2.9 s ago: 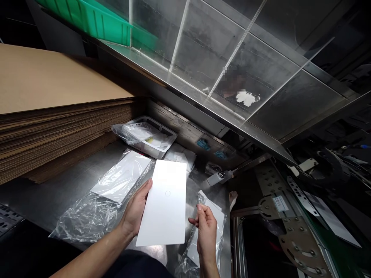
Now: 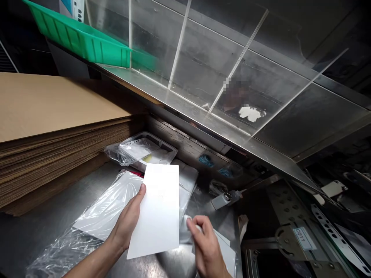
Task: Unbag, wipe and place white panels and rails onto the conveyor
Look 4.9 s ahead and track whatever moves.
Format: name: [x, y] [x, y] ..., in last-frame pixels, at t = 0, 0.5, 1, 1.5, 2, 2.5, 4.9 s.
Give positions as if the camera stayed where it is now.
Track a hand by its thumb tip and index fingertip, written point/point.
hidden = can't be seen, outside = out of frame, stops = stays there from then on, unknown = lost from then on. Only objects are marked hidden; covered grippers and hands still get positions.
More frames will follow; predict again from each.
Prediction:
white rectangular panel: [157, 210] [151, 214] [141, 221] [136, 217] [145, 221] [153, 225] [121, 207]
white wiping cloth: [186, 224] [167, 266] [177, 214] [163, 196] hidden hidden [142, 214]
left hand: [147, 187]/[162, 192] [143, 191]/[158, 195] [129, 194]/[152, 199] [121, 195]/[142, 193] unknown
right hand: [199, 235]/[191, 217] [180, 243]/[168, 227] [192, 210]/[187, 196] [175, 190]/[174, 187] unknown

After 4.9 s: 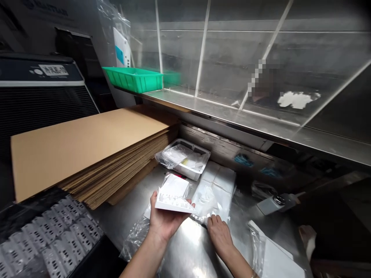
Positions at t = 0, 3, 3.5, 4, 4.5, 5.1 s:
white rectangular panel: [174, 199] hidden [159, 207] [161, 196] stops
clear plastic bag: [210, 212] hidden [158, 210] [163, 198] stops
dispenser bottle with metal pump top: [271, 205] [271, 205] [271, 205] [266, 197] [271, 192] [271, 192]

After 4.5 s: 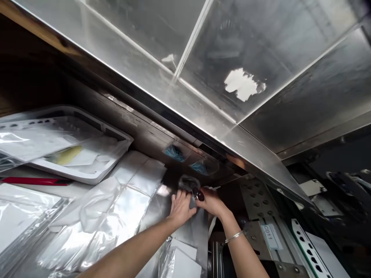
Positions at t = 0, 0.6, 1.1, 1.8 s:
left hand: [196, 209]/[193, 197] [196, 208]/[194, 192] [194, 205]/[199, 191] [196, 201]/[196, 188]

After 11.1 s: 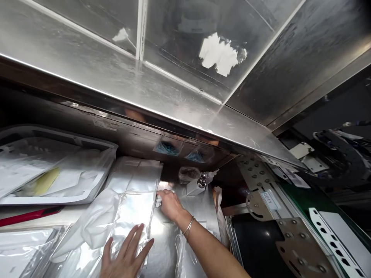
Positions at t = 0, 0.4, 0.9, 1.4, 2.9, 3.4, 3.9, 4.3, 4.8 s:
crumpled white cloth: [159, 201] [172, 188] [197, 199] [211, 190] [157, 246] [174, 208] [181, 187] stops
bundle of clear plastic bags: [128, 212] [127, 223] [127, 216] [117, 220] [117, 210] [118, 219] [121, 219] [121, 217] [124, 217]
left hand: [140, 266]/[155, 238] [152, 195]/[164, 194] [163, 184]/[162, 170] [155, 178]/[155, 171] [132, 177]/[129, 170] [131, 177]/[129, 171] [129, 178]/[129, 172] stops
right hand: [166, 198]/[160, 195] [168, 193]/[164, 192] [171, 196]/[168, 193] [169, 180]/[167, 177] [144, 271]/[136, 273] [156, 217]/[147, 212] [149, 181]/[151, 180] [147, 176]/[146, 183] [137, 178]/[138, 181]

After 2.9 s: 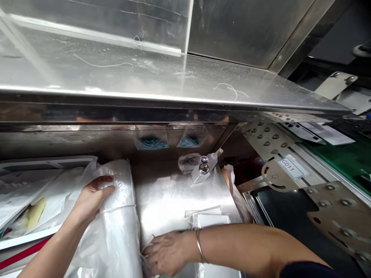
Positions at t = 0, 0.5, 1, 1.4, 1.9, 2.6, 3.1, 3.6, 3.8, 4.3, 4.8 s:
crumpled white cloth: [148, 265] [138, 231] [108, 217] [108, 217] [108, 217] [108, 217] [108, 217] [108, 217] [108, 217] [140, 206] [154, 194]
bundle of clear plastic bags: [119, 220] [121, 229] [121, 230] [124, 227] [126, 226] [130, 226] [132, 225] [133, 221] [134, 221] [131, 222] [131, 223]
left hand: [116, 186]/[114, 179] [116, 187]/[114, 180] [112, 189]/[112, 182] [110, 190]/[111, 183] [112, 189]/[113, 183] [113, 187]/[102, 169] [121, 184]/[104, 169] [120, 182]/[102, 172] [121, 183]/[103, 172] [119, 185]/[102, 174] [121, 185]/[106, 176]
right hand: [159, 272]/[152, 274] [160, 217]/[149, 214] [140, 184]/[144, 181] [140, 179]/[141, 185] [128, 184]/[131, 186] [130, 188]/[136, 191] [134, 182]/[137, 187] [133, 181]/[136, 186] [135, 182]/[138, 186] [158, 172]/[159, 169] [158, 176]/[160, 166]

